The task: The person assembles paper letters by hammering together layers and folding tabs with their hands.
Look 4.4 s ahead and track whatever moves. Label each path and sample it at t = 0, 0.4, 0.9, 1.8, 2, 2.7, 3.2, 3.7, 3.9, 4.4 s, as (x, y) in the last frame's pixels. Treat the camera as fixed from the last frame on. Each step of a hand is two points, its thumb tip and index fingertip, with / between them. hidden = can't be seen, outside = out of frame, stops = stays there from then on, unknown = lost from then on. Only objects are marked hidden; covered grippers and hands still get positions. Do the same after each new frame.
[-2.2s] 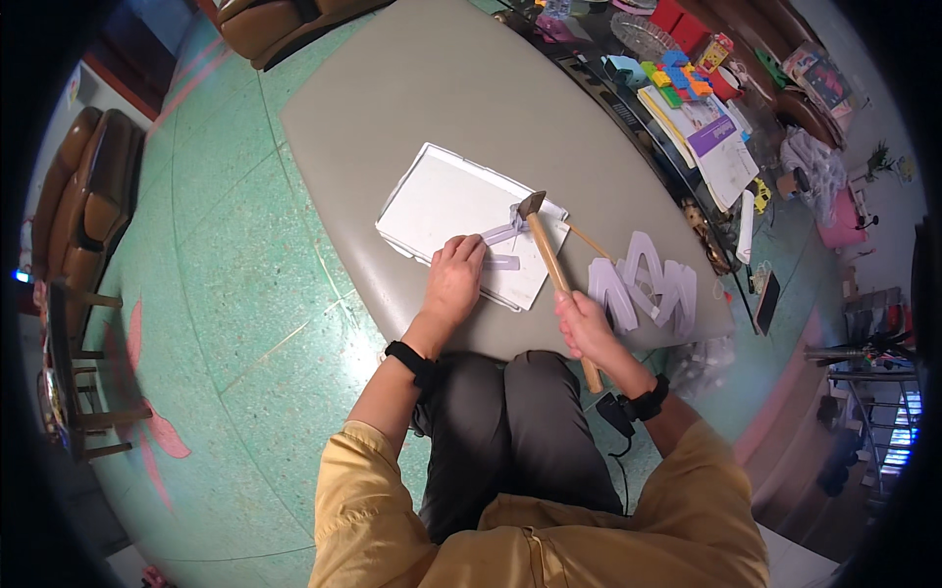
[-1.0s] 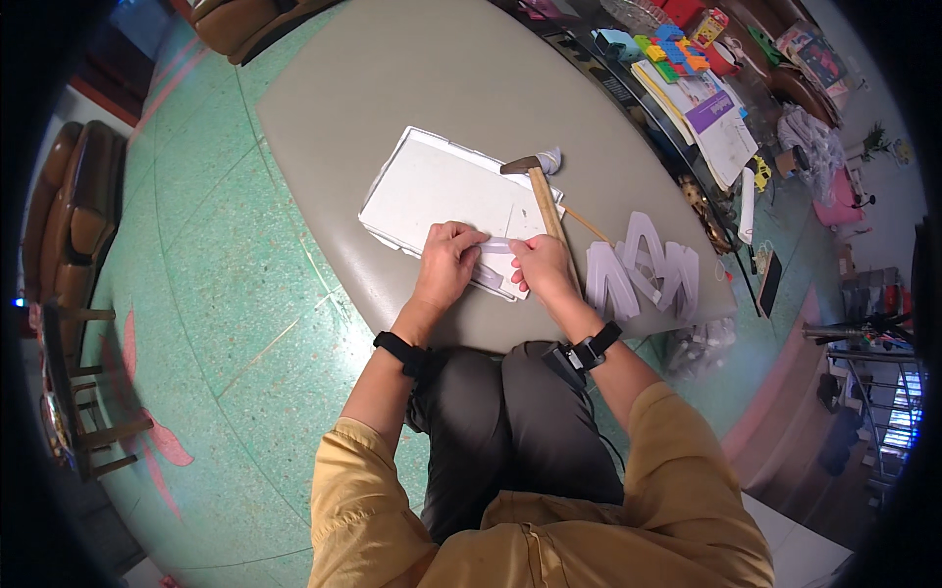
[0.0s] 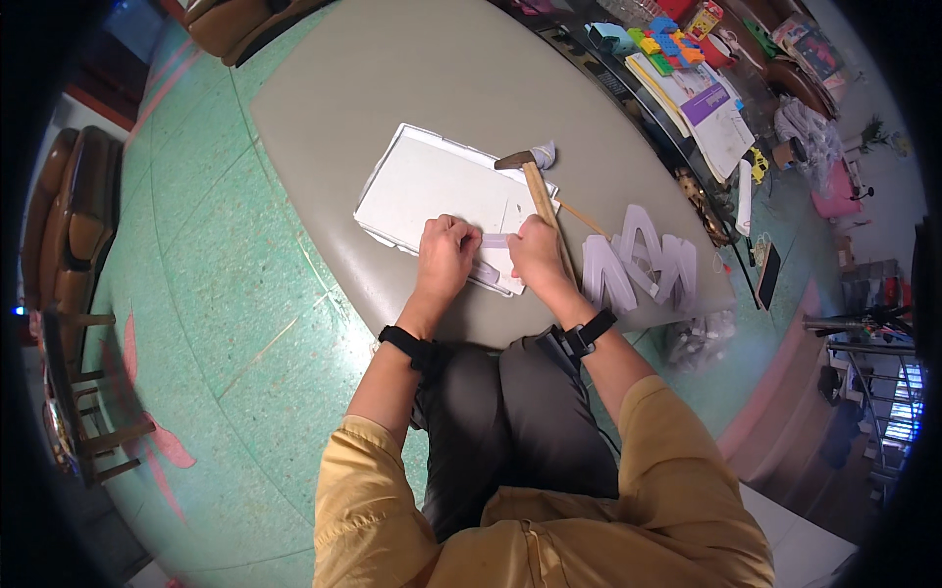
wooden-handled hammer: (545, 210) (548, 210) (556, 272) (542, 271) (540, 264) (529, 252) (515, 258) (568, 233) (558, 225) (551, 223)
lilac V-shaped piece: (484, 251) (487, 248) (489, 248) (469, 250) (468, 250) (463, 241) (466, 238) (478, 232) stops
left hand: (474, 239)/(472, 234) (476, 238)/(476, 234) (477, 237)/(478, 233) (454, 243)/(454, 238) (453, 246)/(454, 240) (448, 245)/(448, 238) (450, 242)/(449, 235) (467, 246)/(467, 236) (468, 249)/(467, 239) (467, 252)/(471, 245)
right hand: (513, 233)/(524, 236) (552, 238)/(557, 228) (564, 311)/(576, 317) (550, 303)/(565, 306) (544, 302)/(560, 307) (537, 285)/(554, 290) (527, 288)/(544, 293) (567, 279)/(580, 274) (560, 267)/(572, 252) (549, 269)/(551, 244)

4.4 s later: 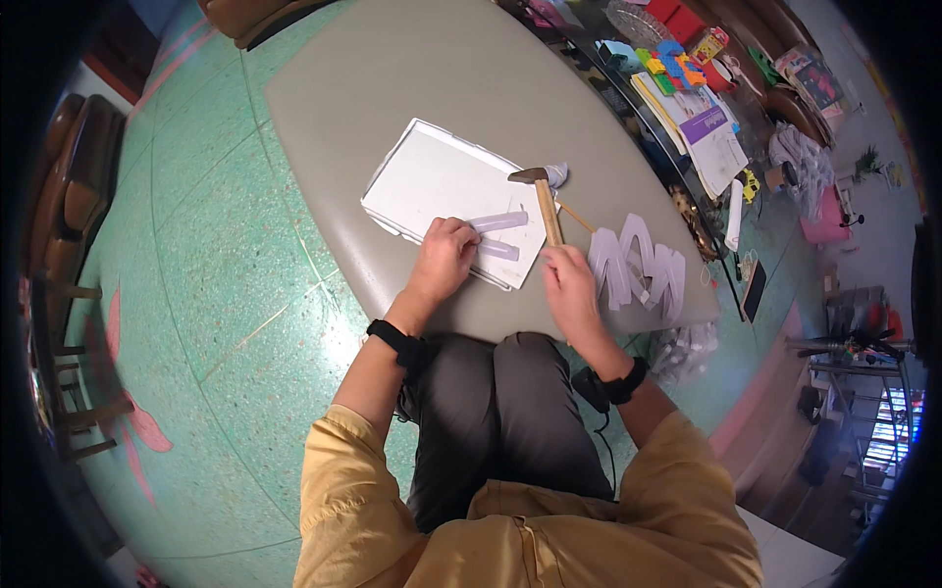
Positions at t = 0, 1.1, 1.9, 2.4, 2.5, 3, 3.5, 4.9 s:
wooden-handled hammer: (552, 225) (552, 225) (552, 225) (552, 225) (552, 225) (552, 225) (552, 225) (538, 283)
left hand: (471, 247)/(475, 241) (481, 246)/(478, 243) (481, 245)/(476, 243) (459, 241)/(466, 233) (453, 244)/(466, 233) (454, 274)/(479, 246) stops
right hand: (550, 269)/(553, 245) (512, 249)/(509, 249) (513, 276)/(505, 252) (510, 276)/(500, 245) (509, 275)/(498, 245) (507, 275)/(494, 244) (506, 276)/(495, 246) (543, 307)/(557, 311)

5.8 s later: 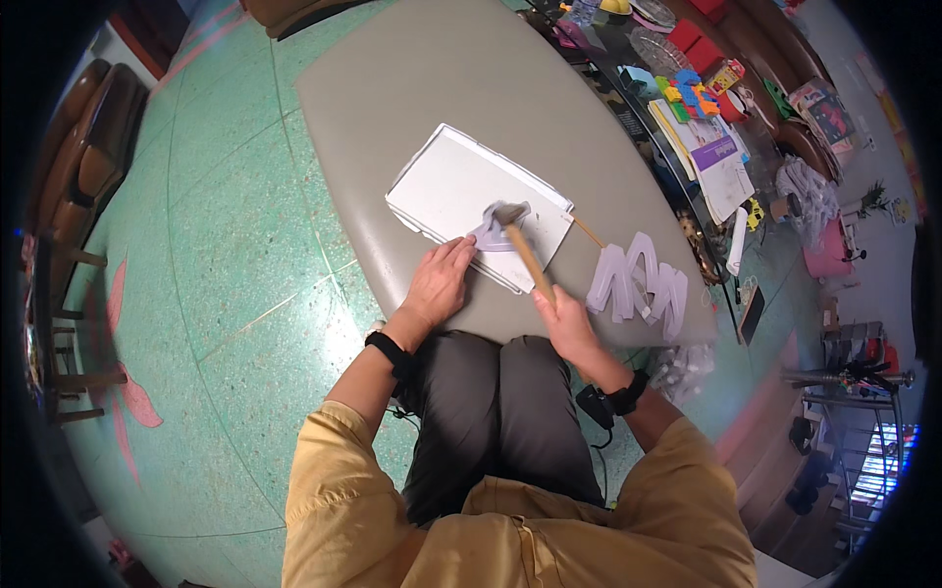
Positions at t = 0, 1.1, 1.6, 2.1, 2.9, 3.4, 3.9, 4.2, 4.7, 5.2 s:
wooden-handled hammer: (534, 270) (526, 257) (549, 234) (524, 254) (554, 268) (566, 235) (561, 248) stops
lilac V-shaped piece: (487, 240) (491, 231) (494, 227) (490, 232) (493, 230) (483, 231) (501, 290) (510, 302) (524, 309) (522, 328)
left hand: (456, 277)/(474, 248) (458, 266)/(478, 236) (455, 269)/(477, 238) (453, 271)/(475, 240) (464, 259)/(475, 240) (474, 233)/(472, 226) (502, 276)/(504, 276) (518, 309)/(522, 313) (524, 304)/(532, 316) (530, 342)/(533, 342)
right hand: (537, 293)/(548, 306) (529, 274)/(544, 286) (545, 253)/(551, 268) (523, 277)/(536, 293) (551, 295)/(560, 309) (560, 272)/(570, 259) (546, 297)/(543, 297) (547, 318)/(543, 321) (555, 333)/(554, 334) (553, 344)/(551, 342)

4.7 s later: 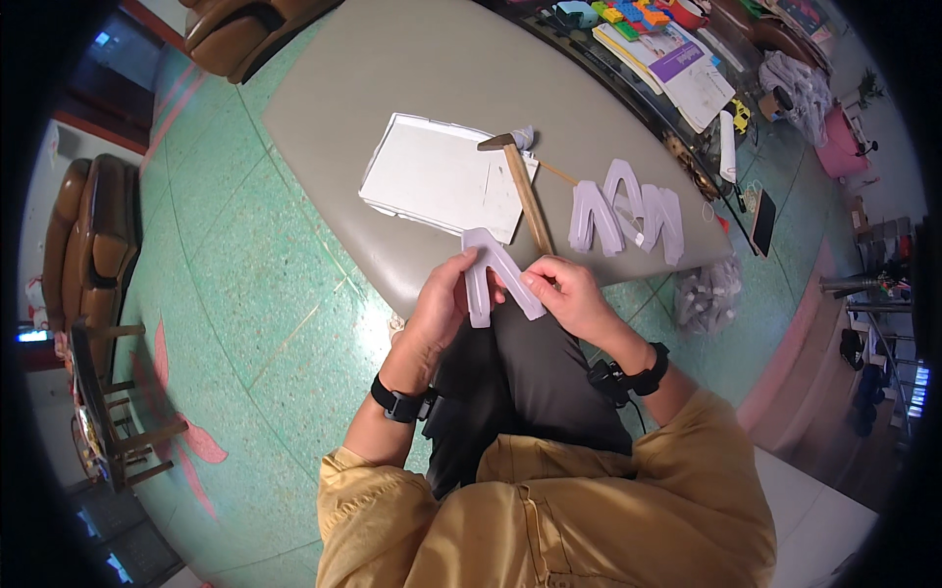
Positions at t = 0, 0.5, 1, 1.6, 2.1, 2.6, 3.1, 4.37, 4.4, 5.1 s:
wooden-handled hammer: (527, 196) (527, 196) (527, 196) (527, 196) (527, 196) (522, 198) (542, 190) (525, 213) (522, 210) (537, 218)
lilac V-shaped piece: (489, 262) (491, 281) (493, 291) (484, 281) (489, 279) (469, 223) (461, 209) (465, 209) (462, 208) (462, 199)
left hand: (484, 257)/(497, 267) (501, 293)/(507, 292) (515, 301)/(518, 303) (503, 286)/(510, 280) (499, 272)/(505, 270) (456, 215)/(457, 216) (442, 230)/(444, 214) (442, 234)/(450, 220) (441, 234)/(449, 219) (439, 232)/(448, 211)
right hand: (527, 279)/(530, 280) (526, 290)/(525, 289) (532, 303)/(533, 297) (533, 288)/(522, 285) (527, 292)/(524, 293) (537, 232)/(553, 223) (551, 239)/(562, 258) (541, 249)/(558, 265) (540, 248)/(558, 263) (556, 268)/(571, 293)

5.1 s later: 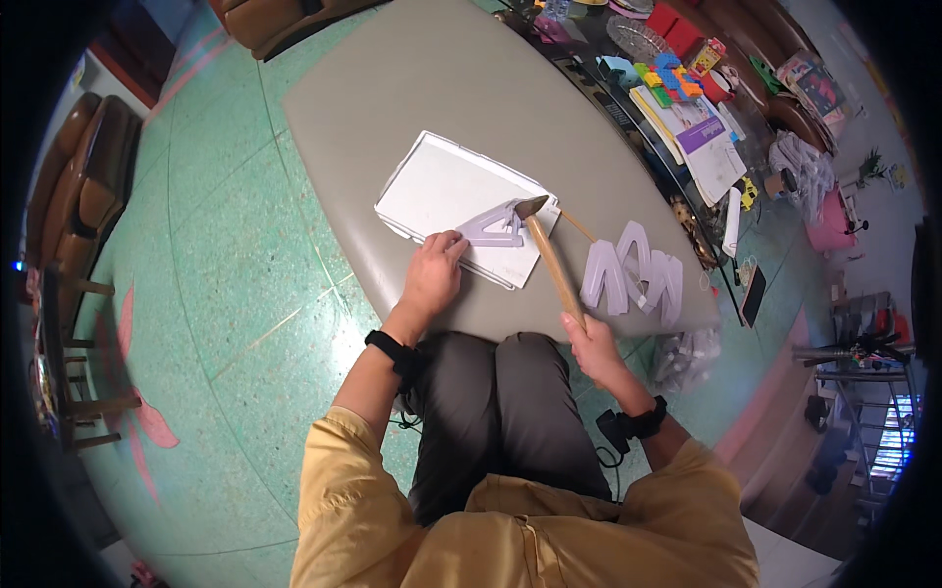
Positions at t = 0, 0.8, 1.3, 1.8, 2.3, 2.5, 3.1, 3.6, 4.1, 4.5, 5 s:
wooden-handled hammer: (553, 266) (516, 252) (537, 234) (538, 225) stops
lilac V-shaped piece: (481, 232) (476, 232) (480, 226) (500, 256) (531, 303) (531, 325) (570, 308) (580, 299) (574, 316) (575, 326) (574, 303)
lilac V-shaped piece: hidden hidden hidden hidden hidden hidden (605, 270) (594, 273) (578, 307) hidden hidden
lilac V-shaped piece: hidden hidden hidden hidden hidden hidden hidden hidden hidden (593, 273) (582, 296)
left hand: (452, 262)/(465, 242) (450, 256)/(462, 240) (461, 236)/(456, 226) (475, 251)/(474, 248) (528, 290)/(532, 293) (534, 320)/(538, 323) (564, 295)/(568, 296) (569, 289)/(575, 287) (564, 310)/(570, 303) (569, 316)/(574, 310) (565, 295)/(570, 289)
right hand: (564, 318)/(572, 343) (532, 300)/(546, 315) (547, 284)/(560, 297) (542, 277)/(549, 263) (556, 316)/(547, 319) (548, 340)/(548, 340) (613, 301)/(622, 297) (607, 299)/(614, 300) (597, 332)/(601, 331) (600, 305)/(612, 304) (610, 314)/(615, 311)

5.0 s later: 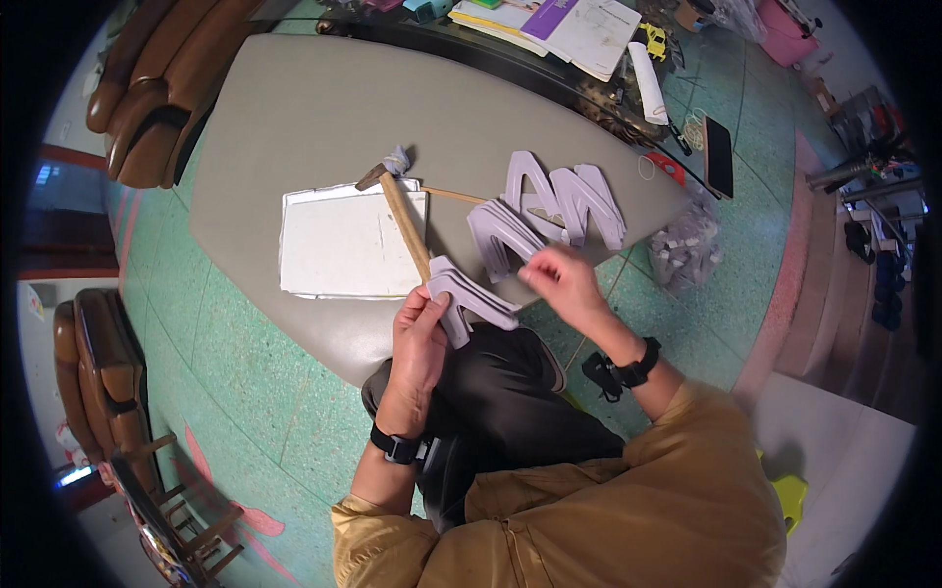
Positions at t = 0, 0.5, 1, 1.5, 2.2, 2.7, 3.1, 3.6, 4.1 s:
lilac V-shaped piece: (461, 297) (444, 296) (499, 230) hidden hidden hidden hidden hidden hidden
lilac V-shaped piece: (497, 229) (520, 199) (555, 198) (426, 291) (413, 350) (424, 357) (429, 356) (437, 359) (442, 353)
left hand: (444, 295)/(450, 285) (423, 288)/(431, 277) (491, 224)/(484, 219) (406, 272)/(411, 269) (403, 342)/(410, 326) (416, 347)/(415, 338) (419, 347)/(421, 341) (426, 352)/(426, 342) (426, 352)/(426, 344)
right hand: (526, 275)/(533, 269) (545, 233)/(553, 233) (585, 239)/(583, 226) (482, 279)/(479, 278) (438, 321)/(444, 319) (447, 330)/(449, 324) (445, 334)/(447, 334) (451, 336)/(448, 341) (454, 345)/(455, 341)

